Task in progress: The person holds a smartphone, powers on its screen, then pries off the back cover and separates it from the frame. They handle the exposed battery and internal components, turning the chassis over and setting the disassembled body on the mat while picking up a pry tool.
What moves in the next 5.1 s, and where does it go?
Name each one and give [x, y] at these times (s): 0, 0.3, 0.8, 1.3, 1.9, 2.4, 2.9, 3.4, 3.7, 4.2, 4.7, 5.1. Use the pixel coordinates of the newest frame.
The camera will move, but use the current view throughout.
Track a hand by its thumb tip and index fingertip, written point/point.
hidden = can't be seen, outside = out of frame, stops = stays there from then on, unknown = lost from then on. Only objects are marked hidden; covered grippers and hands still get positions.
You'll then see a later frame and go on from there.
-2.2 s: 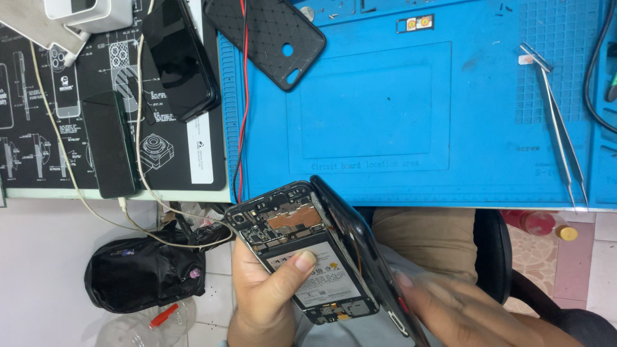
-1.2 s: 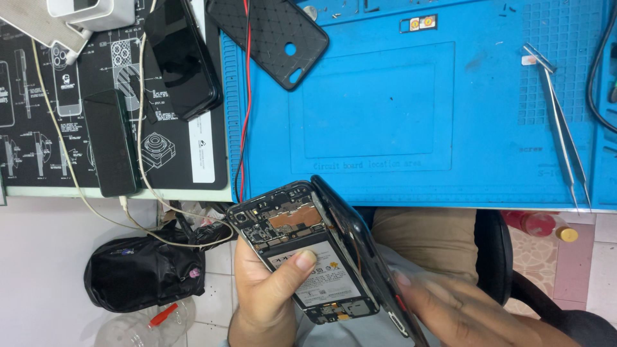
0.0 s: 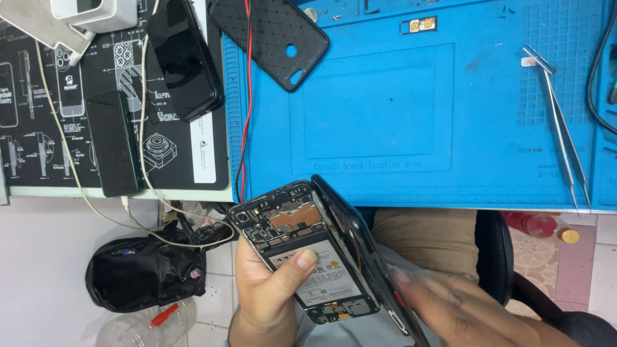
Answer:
black phone back cover with orange flex cable: [370, 263] [371, 261] [371, 260] [370, 260] [371, 259] [370, 260] [375, 257] [374, 257] [374, 257] [375, 258] [377, 255] [374, 246]
right hand: [427, 342]/[403, 278] [416, 334]/[408, 268] [418, 340]/[408, 270] [414, 344]/[404, 269] [406, 334]/[406, 263] [401, 327]/[402, 259] [404, 325]/[408, 259] [403, 326]/[407, 263] [408, 327]/[410, 264] [424, 332]/[417, 270] [417, 325]/[414, 258] [409, 324]/[403, 248]

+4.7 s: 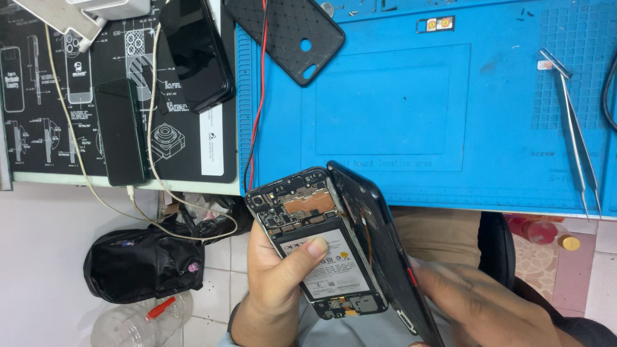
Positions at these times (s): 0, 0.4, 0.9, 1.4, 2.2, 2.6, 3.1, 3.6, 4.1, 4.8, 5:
opened smartphone body with exposed battery: [316, 242] [316, 238] [316, 239] [316, 241] [335, 212] [328, 185] [338, 158] [286, 165] stops
black phone back cover with orange flex cable: [384, 254] [382, 244] [382, 245] [384, 251] [405, 186] [486, 146] [476, 131] [468, 135] [487, 159] [542, 168] [521, 168]
right hand: [423, 325]/[422, 257] [415, 323]/[411, 247] [412, 322]/[407, 246] [410, 329]/[412, 254] [444, 238]/[440, 190] [508, 205]/[518, 158] [525, 162]/[525, 129] [545, 141]/[530, 112] [557, 230]/[577, 190] [453, 237]/[475, 247] [436, 240]/[455, 241]

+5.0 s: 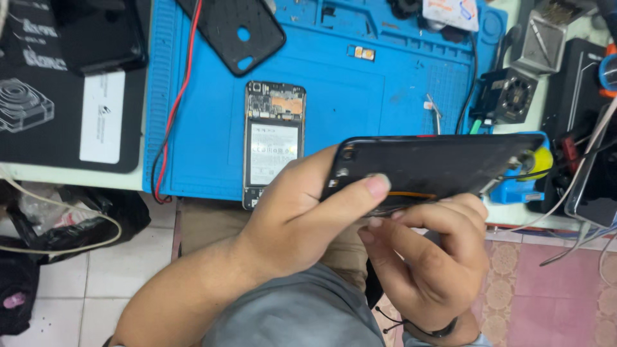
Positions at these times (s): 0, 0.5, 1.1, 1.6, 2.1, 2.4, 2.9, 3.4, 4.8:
black phone back cover with orange flex cable: [432, 173] [345, 144] [398, 175] [407, 193] [418, 205] [416, 205] [432, 222] [434, 232] [449, 260]
left hand: [375, 186]/[394, 171] [293, 156]/[318, 135] [319, 202]/[343, 170] [332, 225]/[354, 196] [353, 251]/[373, 208] [351, 249]/[370, 207] [340, 268]/[370, 224] [339, 274]/[370, 235] [351, 306]/[381, 258]
right hand: [363, 231]/[383, 229] [447, 200]/[471, 186] [336, 228]/[342, 235] [337, 252]/[352, 243] [355, 253]/[364, 245] [358, 258]/[363, 245] [356, 263]/[371, 252] [359, 274]/[372, 260] [367, 282]/[381, 277]

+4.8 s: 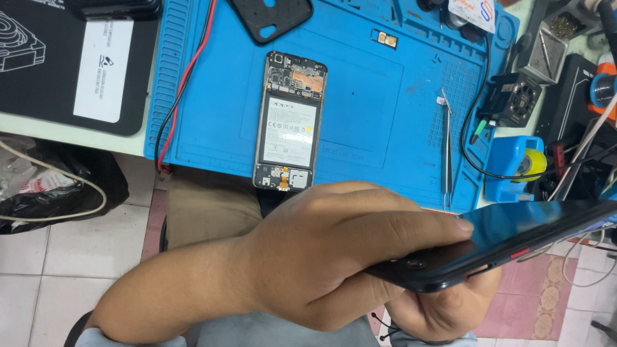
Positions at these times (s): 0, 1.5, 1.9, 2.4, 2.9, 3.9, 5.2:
black phone back cover with orange flex cable: [487, 241] [413, 195] [416, 150] [388, 183] [378, 198] [379, 205] [363, 213]
left hand: [397, 280]/[444, 232] [386, 183]/[411, 160] [342, 162]/[335, 112] [326, 169]/[325, 125] [334, 176]/[324, 133] [333, 179]/[332, 134] [332, 174]/[327, 132]
right hand: [383, 263]/[406, 257] [444, 225]/[440, 198] [436, 202]/[439, 176] [396, 240]/[411, 215] [385, 250]/[403, 226] [380, 255]/[405, 234] [366, 261]/[388, 237]

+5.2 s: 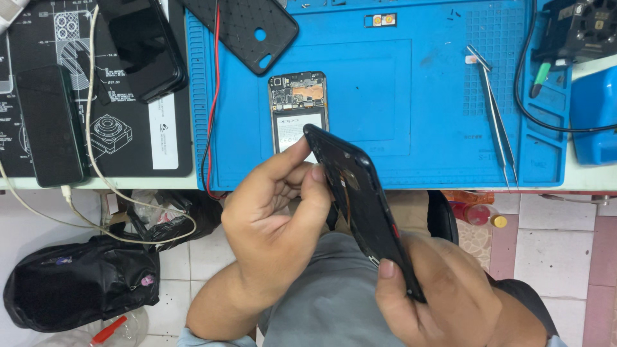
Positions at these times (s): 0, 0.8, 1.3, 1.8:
black phone back cover with orange flex cable: [364, 209] [384, 198] [339, 204] [273, 160]
left hand: [321, 177]/[306, 138] [314, 187]/[313, 139] [295, 195]/[292, 177] [233, 169]/[233, 145]
right hand: [386, 258]/[402, 231] [416, 246]/[429, 217] [432, 210]/[432, 169] [481, 142]/[507, 124]

